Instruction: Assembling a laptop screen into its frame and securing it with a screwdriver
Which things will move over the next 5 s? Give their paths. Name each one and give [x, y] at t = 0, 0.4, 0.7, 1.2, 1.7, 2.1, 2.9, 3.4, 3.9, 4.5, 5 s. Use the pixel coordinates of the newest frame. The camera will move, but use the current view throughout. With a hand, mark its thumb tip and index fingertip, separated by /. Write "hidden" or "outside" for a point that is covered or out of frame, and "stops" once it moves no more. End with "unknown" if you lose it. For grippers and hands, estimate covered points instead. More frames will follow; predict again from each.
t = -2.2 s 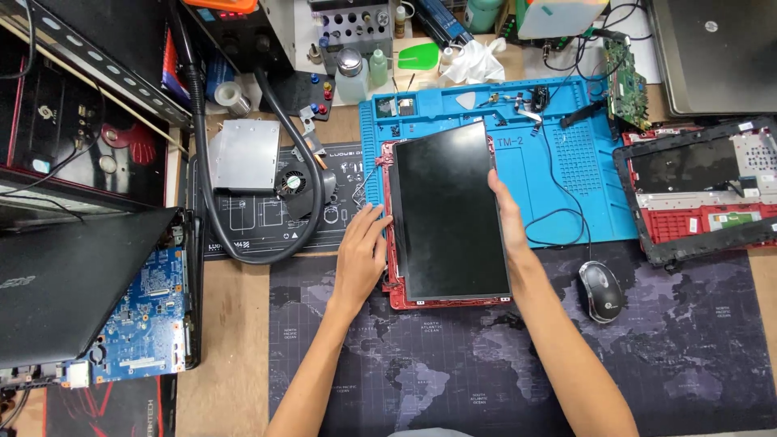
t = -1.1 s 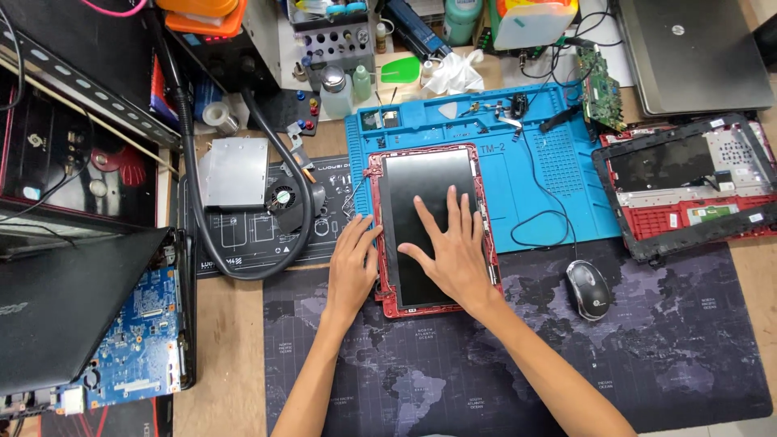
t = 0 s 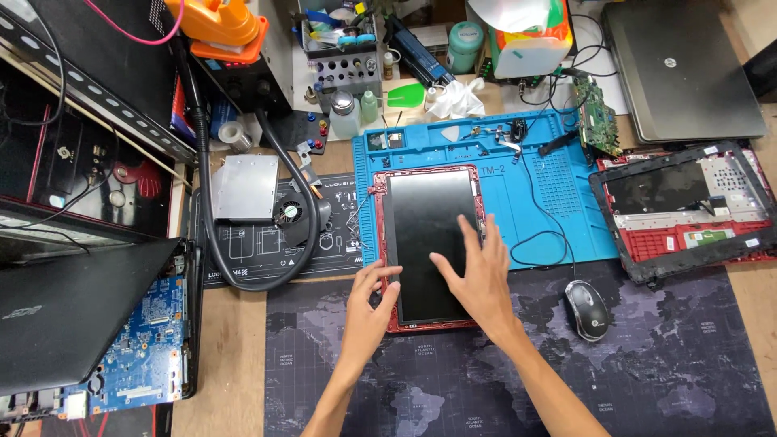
black laptop screen panel: [435, 246] [437, 247] [437, 237] [444, 274] [433, 267] [407, 230] [423, 222] [417, 216] stops
red laptop lid frame: [433, 249] [436, 251] [437, 238] [442, 278] [433, 274] [407, 236] [421, 227] [416, 221] stops
left hand: [395, 283]/[403, 269] [382, 265]/[386, 252] [377, 265]/[382, 252] [342, 256]/[350, 242] [364, 263]/[362, 241] [345, 239]/[341, 226] [366, 241]/[346, 214] [351, 247]/[346, 228] [355, 251]/[351, 231] [383, 259]/[388, 243] [383, 259]/[390, 246]
right hand: [433, 258]/[461, 217] [463, 232]/[497, 208] [484, 217]/[477, 203] [459, 222]/[444, 219] [466, 210]/[466, 184] [497, 243]/[501, 226] [505, 238]/[501, 225] [510, 229]/[498, 214] [486, 243]/[484, 233] [517, 145]/[526, 126] [519, 124]/[521, 120]

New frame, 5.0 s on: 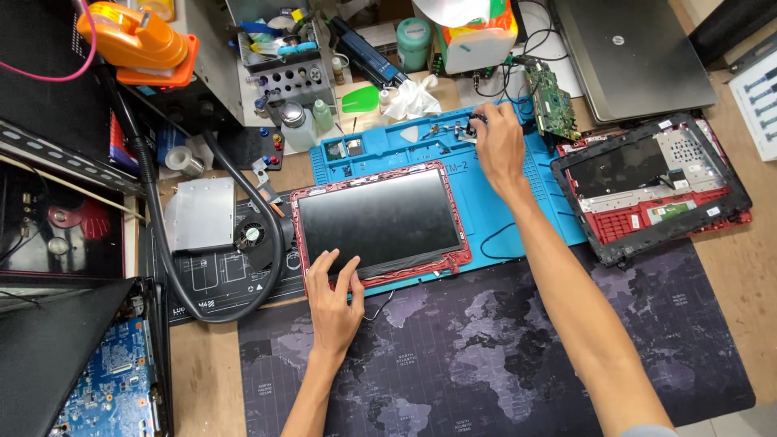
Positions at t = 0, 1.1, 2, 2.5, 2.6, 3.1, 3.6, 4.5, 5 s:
small laptop hinge: [476, 123] [383, 277] [377, 288] [379, 281] [385, 281] [459, 265] [460, 267] [457, 261] [451, 266]
left hand: [351, 274]/[357, 260] [379, 274]/[385, 277] [370, 273]/[376, 281] [357, 275]/[370, 262] [358, 277]/[371, 263] [430, 286]/[434, 275] [447, 277]/[450, 267] [448, 274]/[450, 257] [438, 285]/[443, 267]
right hand: [474, 119]/[475, 115] [390, 281]/[386, 275] [392, 287]/[386, 290] [398, 285]/[389, 286] [411, 283]/[400, 285] [480, 267]/[473, 268] [477, 266]/[468, 265] [466, 270]/[461, 258] [462, 271]/[454, 261]

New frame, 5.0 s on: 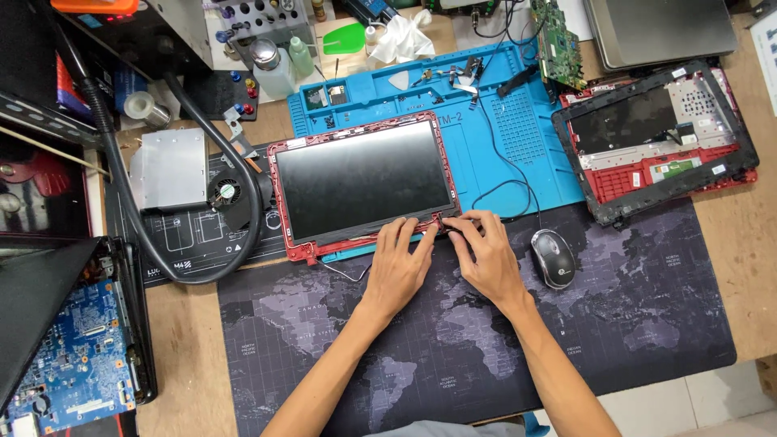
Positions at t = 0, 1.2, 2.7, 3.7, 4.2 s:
left hand: [428, 245]/[433, 228] [436, 232]/[429, 232] [423, 243]/[434, 239] [427, 248]/[431, 233] [311, 234]/[309, 221]

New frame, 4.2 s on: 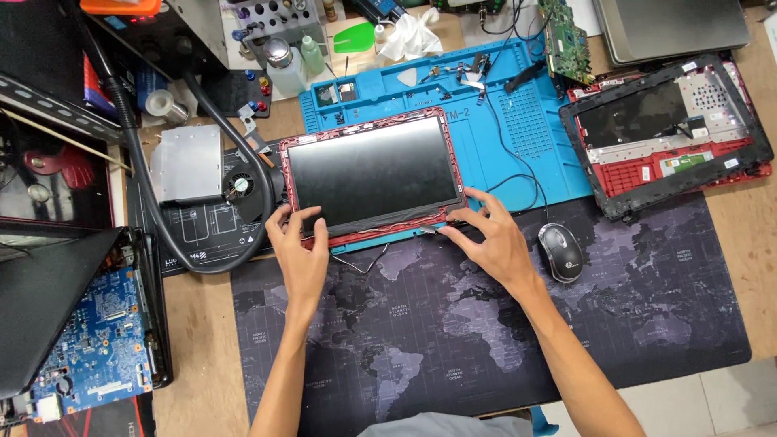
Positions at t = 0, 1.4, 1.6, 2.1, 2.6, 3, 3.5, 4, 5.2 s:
black screwdriver with blue cap: hidden hidden hidden hidden [321, 58] [491, 125] [489, 141] [491, 138] [509, 139]
left hand: [320, 224]/[319, 212] [376, 217]/[376, 209] [369, 218]/[370, 213] [327, 213]/[333, 211] [332, 212]/[337, 210] [347, 212]/[351, 212] [388, 170]/[388, 171] [409, 103]/[412, 102] [373, 181]/[379, 187]
right hand: [447, 229]/[450, 220] [410, 207]/[418, 202] [349, 175]/[341, 160] [244, 81]/[218, 35] [318, 85]/[308, 44] [486, 123]/[483, 112] [486, 142]/[480, 134] [489, 141]/[484, 133] [514, 131]/[508, 125]

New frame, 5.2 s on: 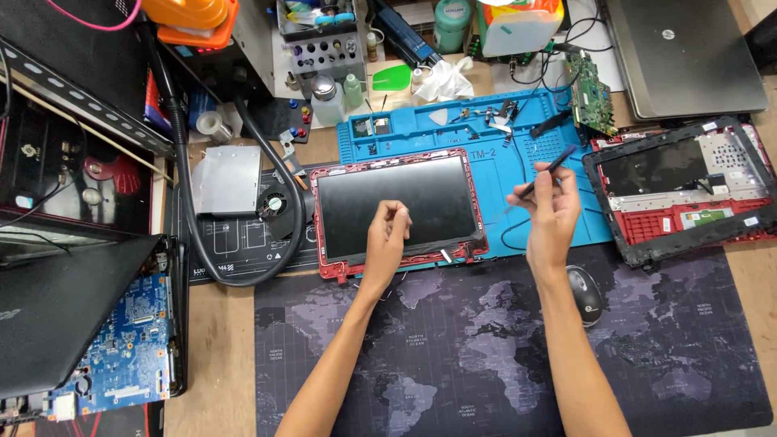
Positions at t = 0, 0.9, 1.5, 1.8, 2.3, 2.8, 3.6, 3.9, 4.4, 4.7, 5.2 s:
black screwdriver with blue cap: [538, 182] [472, 206] [474, 206] [474, 206] [474, 207] [477, 205] [490, 201] [547, 208] [531, 237] [522, 236] [519, 237]
left hand: [403, 211]/[408, 217] [392, 209]/[399, 219] [395, 210]/[401, 220] [395, 210]/[401, 220] [396, 210]/[401, 220] [397, 211]/[404, 221] [396, 213]/[405, 207] [427, 228]/[429, 214] [467, 264]/[477, 245] stops
right hand: [543, 175]/[537, 169] [488, 203]/[495, 198] [488, 204]/[495, 199] [489, 203]/[495, 199] [489, 204]/[495, 198] [493, 201]/[498, 196] [506, 200]/[515, 185] [551, 208]/[619, 195] [536, 241]/[567, 235] [524, 235]/[548, 226] [517, 238]/[543, 235]

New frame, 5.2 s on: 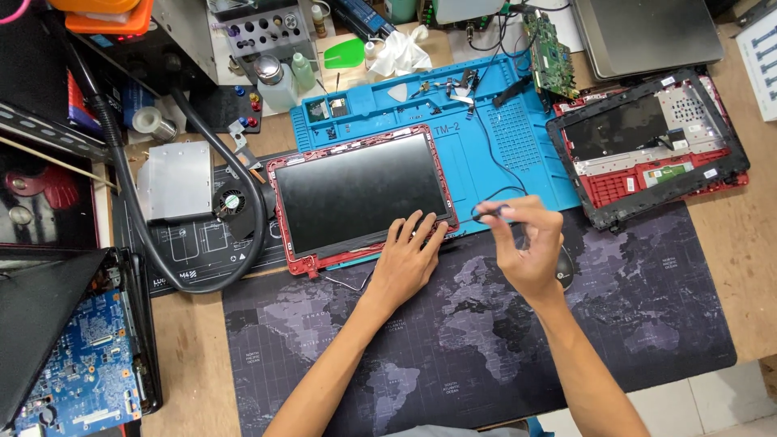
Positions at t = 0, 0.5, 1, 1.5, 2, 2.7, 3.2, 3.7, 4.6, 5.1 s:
black screwdriver with blue cap: [484, 215] [481, 213] [482, 216] [482, 217] [487, 176] [475, 149] stops
left hand: [437, 247]/[446, 226] [436, 250]/[446, 226] [435, 249]/[446, 226] [436, 248]/[445, 227] [431, 251]/[445, 226] [413, 167]/[416, 162] [403, 117]/[405, 118] [402, 115]/[406, 113] [424, 107]/[420, 109] [455, 92]/[455, 82]
right hand: [483, 216]/[507, 211] [489, 211]/[502, 212] [483, 216]/[503, 214] [488, 214]/[499, 212] [481, 181]/[519, 140] [478, 161]/[477, 144] stops

